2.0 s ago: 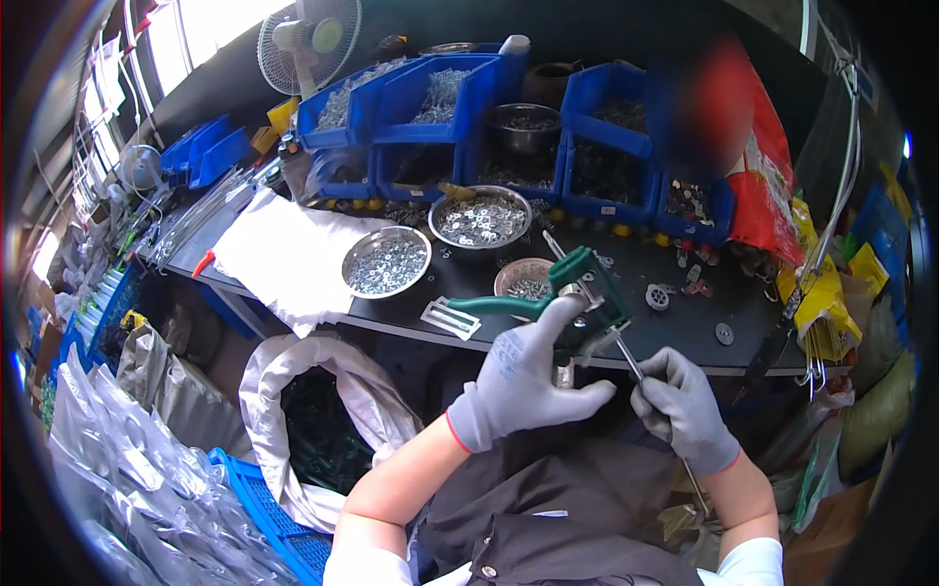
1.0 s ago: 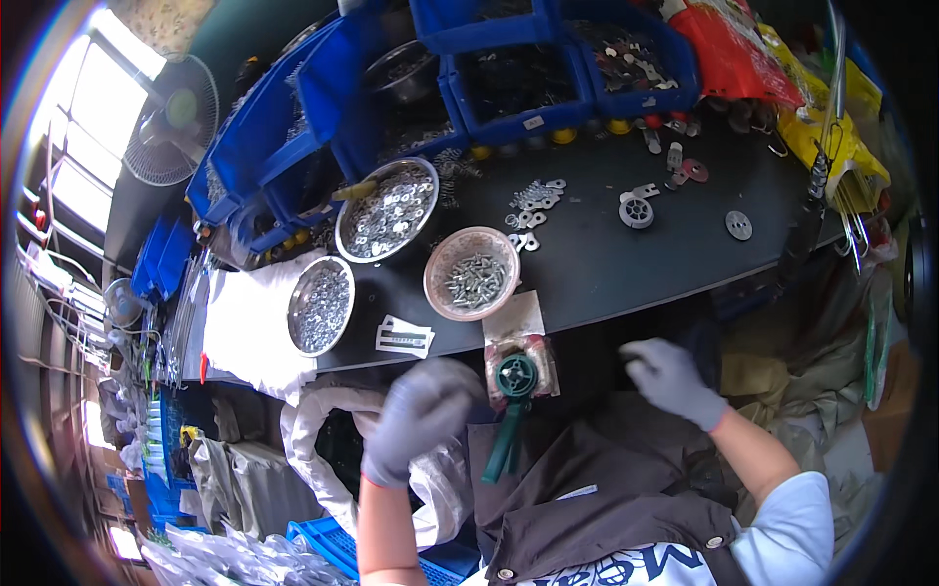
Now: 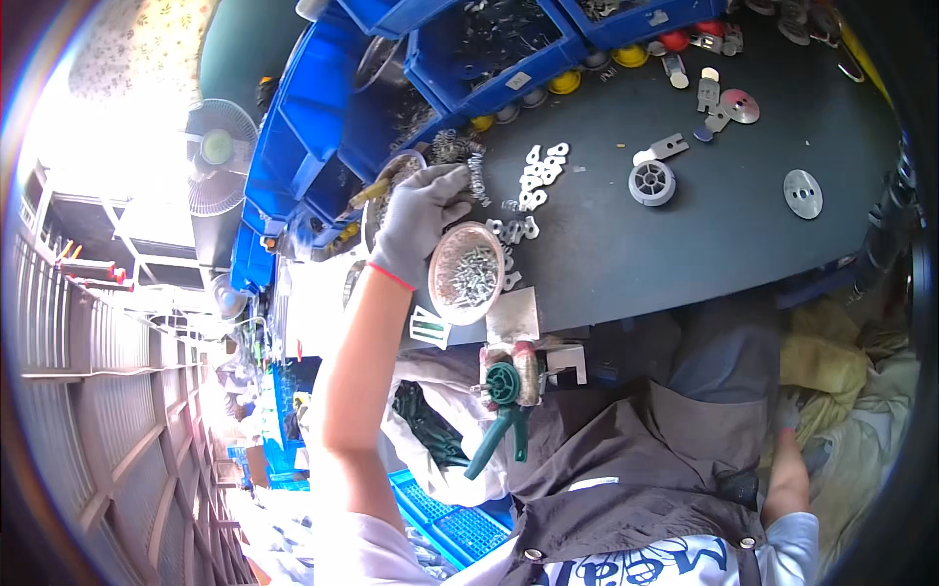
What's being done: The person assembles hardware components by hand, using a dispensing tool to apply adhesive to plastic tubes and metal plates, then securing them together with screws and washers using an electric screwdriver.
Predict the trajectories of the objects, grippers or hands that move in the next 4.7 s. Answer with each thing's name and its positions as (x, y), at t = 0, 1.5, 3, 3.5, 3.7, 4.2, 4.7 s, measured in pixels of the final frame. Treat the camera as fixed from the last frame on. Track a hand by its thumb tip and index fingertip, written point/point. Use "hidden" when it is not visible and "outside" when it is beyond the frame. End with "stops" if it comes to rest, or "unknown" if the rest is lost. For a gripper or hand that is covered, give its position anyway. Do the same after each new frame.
green threaded collar: hidden hidden (550, 220) (554, 220) (542, 229) (576, 152) (482, 380)
small coil spring: (477, 176) hidden (502, 156) (502, 150) (507, 157) (429, 213) hidden
left hand: (459, 173)/(464, 170) (496, 171)/(494, 157) (468, 149)/(491, 126) (469, 159)/(481, 130) (471, 149)/(484, 143) (411, 221)/(418, 204) (530, 396)/(483, 336)
right hand: (778, 404)/(785, 389) (795, 425)/(803, 422) (529, 143)/(509, 187) (540, 136)/(509, 174) (517, 170)/(511, 181) (578, 161)/(571, 123) (497, 353)/(492, 338)

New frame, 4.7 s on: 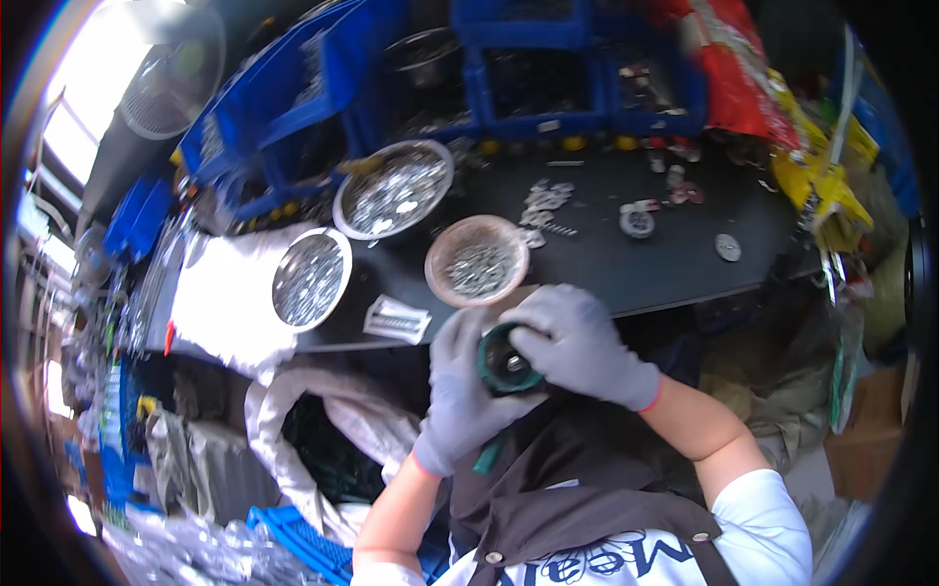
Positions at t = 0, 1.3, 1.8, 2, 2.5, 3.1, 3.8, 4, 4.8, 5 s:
black electric screwdriver: (787, 243) (787, 243) (787, 243) (787, 243) (782, 298) (701, 350) (705, 296) (660, 290) (474, 293) (517, 294)
small silver screw: hidden hidden hidden hidden hidden (535, 374) (545, 351) (532, 349) (518, 355) (514, 357)
left hand: (532, 386)/(498, 323) (545, 392)/(523, 327) (482, 266)/(477, 246) (489, 253)/(479, 247) (467, 273)/(470, 254) (505, 372)/(516, 357) (507, 414)/(522, 370) (529, 428)/(534, 374) (538, 432)/(538, 380) (536, 431)/(535, 386)
right hand: (521, 336)/(511, 323) (536, 401)/(526, 377) (787, 250)/(827, 245) (769, 260)/(806, 250) (774, 303)/(791, 226) (771, 354)/(727, 192) (766, 272)/(730, 187) (708, 281)/(680, 184) (480, 362)/(478, 284) (473, 316)/(488, 250)

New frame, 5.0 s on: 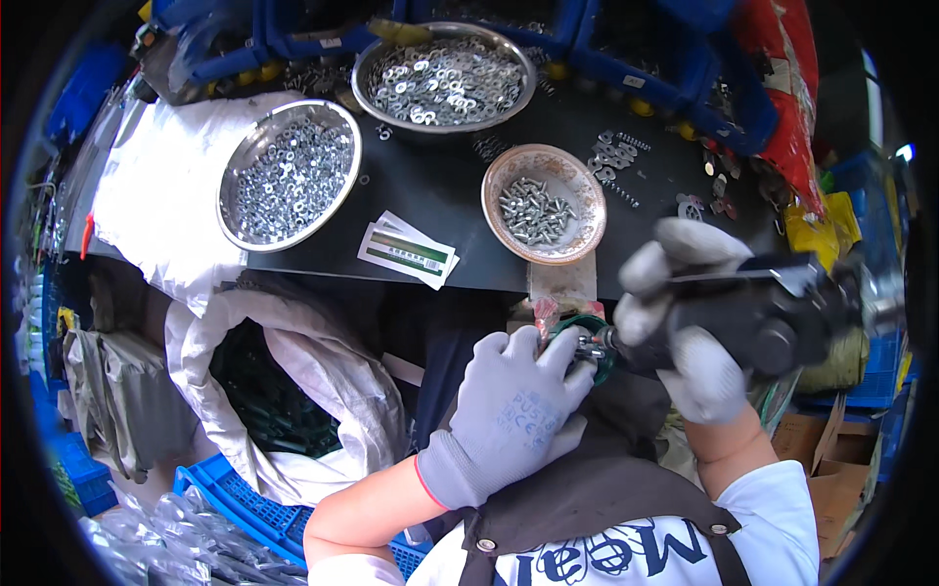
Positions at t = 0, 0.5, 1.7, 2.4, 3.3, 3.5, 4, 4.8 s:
green caulking gun handle: (553, 405) (553, 405) (553, 405) (553, 405) (532, 397) (540, 394) (547, 399) (547, 399)
black electric screwdriver: (741, 322) (818, 368) (837, 440) (772, 379) (719, 385) (801, 432) (770, 336) hidden
small silver screw: hidden hidden (649, 393) (612, 390) (583, 431) (615, 443) hidden hidden
left hand: (571, 422)/(581, 373) (552, 218)/(548, 205) (629, 396)/(637, 376) (489, 435)/(468, 324) (522, 429)/(524, 452) (506, 422)/(506, 433) (416, 94)/(410, 83) (369, 79)/(376, 57)
right hand: (665, 325)/(650, 225) (804, 367)/(802, 248) (866, 451)/(882, 323) (800, 375)/(795, 281) (633, 369)/(651, 280) (766, 423)/(783, 276) (749, 326)/(763, 316) (679, 233)/(691, 202)

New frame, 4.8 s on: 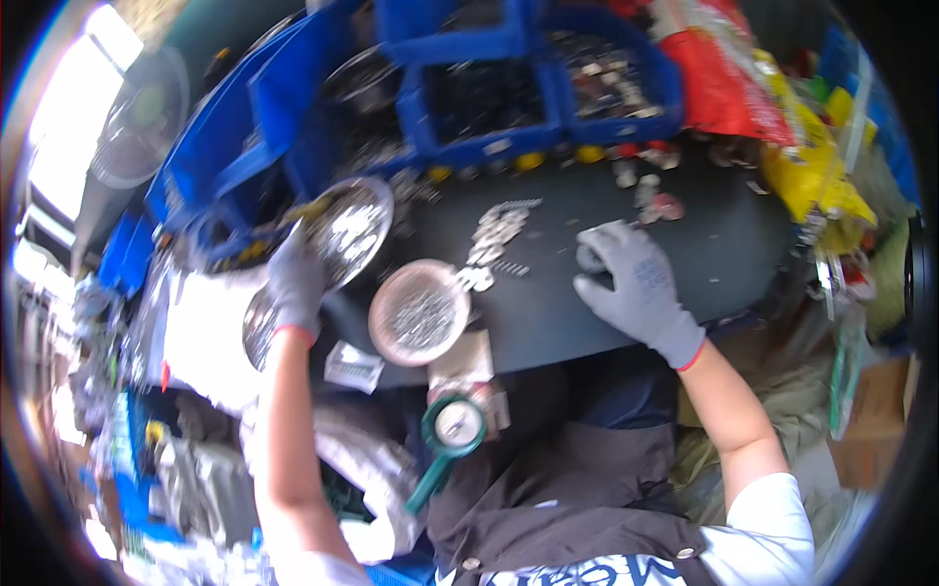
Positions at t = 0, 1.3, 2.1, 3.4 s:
grey plastic piston disc: (593, 256) (562, 314) (454, 420) (467, 425)
left hand: (312, 241)/(314, 221) (290, 337)/(286, 338) (323, 336)/(322, 325) (494, 301)/(497, 288)
right hand: (598, 272)/(598, 235) (582, 330)/(563, 292) (474, 437)/(456, 401) (484, 468)/(456, 384)

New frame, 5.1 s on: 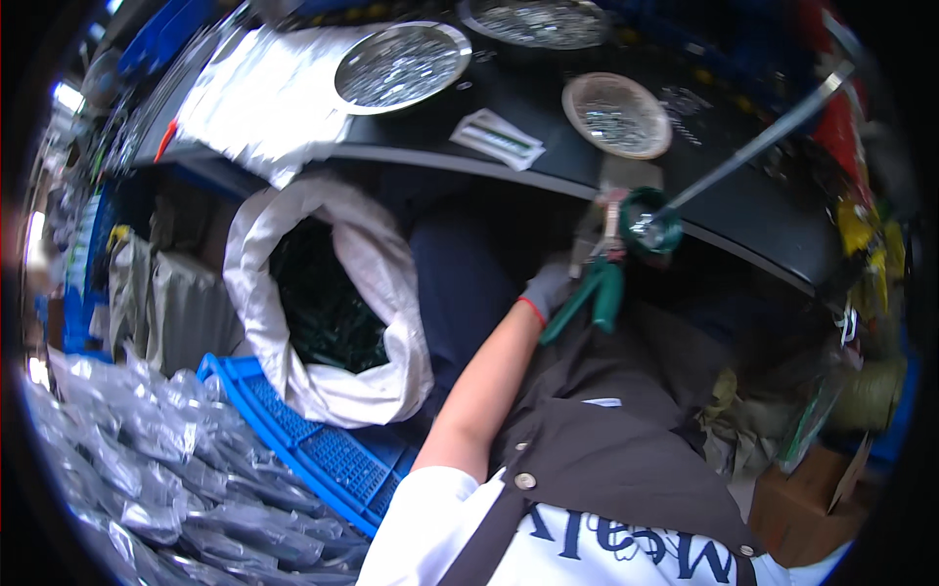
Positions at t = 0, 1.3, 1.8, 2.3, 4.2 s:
green caulking gun handle: (609, 268) (609, 268) (609, 268) (618, 311) (553, 320)
long steel plunger rod: (745, 152) (750, 182) (750, 182) (750, 182) hidden
green threaded collar: (648, 224) (648, 224) (648, 224) (647, 253) (584, 238)
translucent plastic tube: hidden (573, 449) (741, 413) hidden (610, 236)
left hand: (589, 271)/(591, 265) (357, 186)/(356, 172) (473, 199)/(478, 177) (624, 272)/(613, 202) (570, 265)/(597, 183)
right hand: (735, 25)/outside (585, 444)/(581, 444) (756, 431)/(747, 404) unknown

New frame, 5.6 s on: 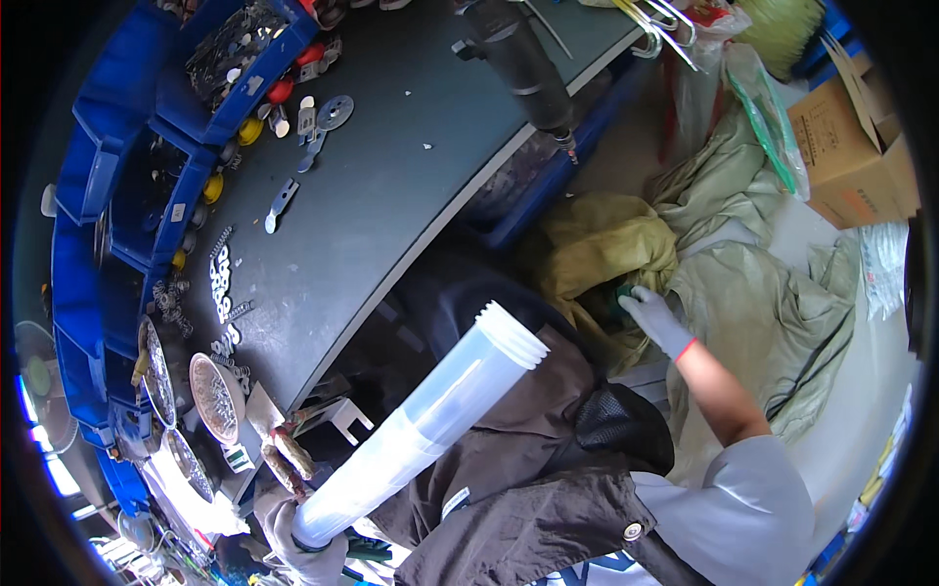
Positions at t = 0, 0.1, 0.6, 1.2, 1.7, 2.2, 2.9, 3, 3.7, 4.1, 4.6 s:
green caulking gun handle: (359, 552) (363, 557) (350, 583) hidden hidden outside (505, 354) (498, 361) (456, 415) stops
long steel plunger rod: hidden hidden hidden outside outside (343, 486) hidden hidden hidden hidden hidden
green threaded collar: (308, 538) (309, 533) (334, 544) (285, 545) (273, 559) (257, 578) (461, 370) (458, 375) (424, 427) stops
translucent plastic tube: (418, 432) (426, 432) (465, 509) (361, 448) (366, 429) (182, 562) (416, 411) (418, 410) (365, 501) stops
green end cap: (627, 296) (627, 279) (662, 486) (445, 392) (444, 370) hidden (355, 501) (355, 498) (335, 531) (335, 531) hidden
stack of green and white labels: (238, 459) (238, 459) (238, 459) (238, 459) (238, 459) (238, 459) (238, 459) (238, 459) (248, 466) (243, 476) (170, 393)
single green and white label: hidden hidden hidden hidden hidden hidden hidden hidden hidden (248, 470) (209, 395)
left hand: (332, 533)/(291, 511) (335, 533)/(296, 510) (374, 567)/(348, 526) (315, 545)/(267, 543) (324, 541)/(271, 534) outside/(217, 554) (410, 456)/(436, 433) (415, 463)/(443, 444) (264, 470)/(270, 453) (253, 479)/(252, 460) (171, 409)/(172, 399)
right hand: (620, 300)/(624, 297) (624, 293)/(622, 289) outside (432, 483)/(412, 435) (390, 313)/(429, 334) (345, 441)/(351, 443) (457, 320)/(480, 308) (447, 319)/(460, 300) (265, 460)/(259, 459) (246, 475)/(237, 458) (223, 404)/(228, 400)

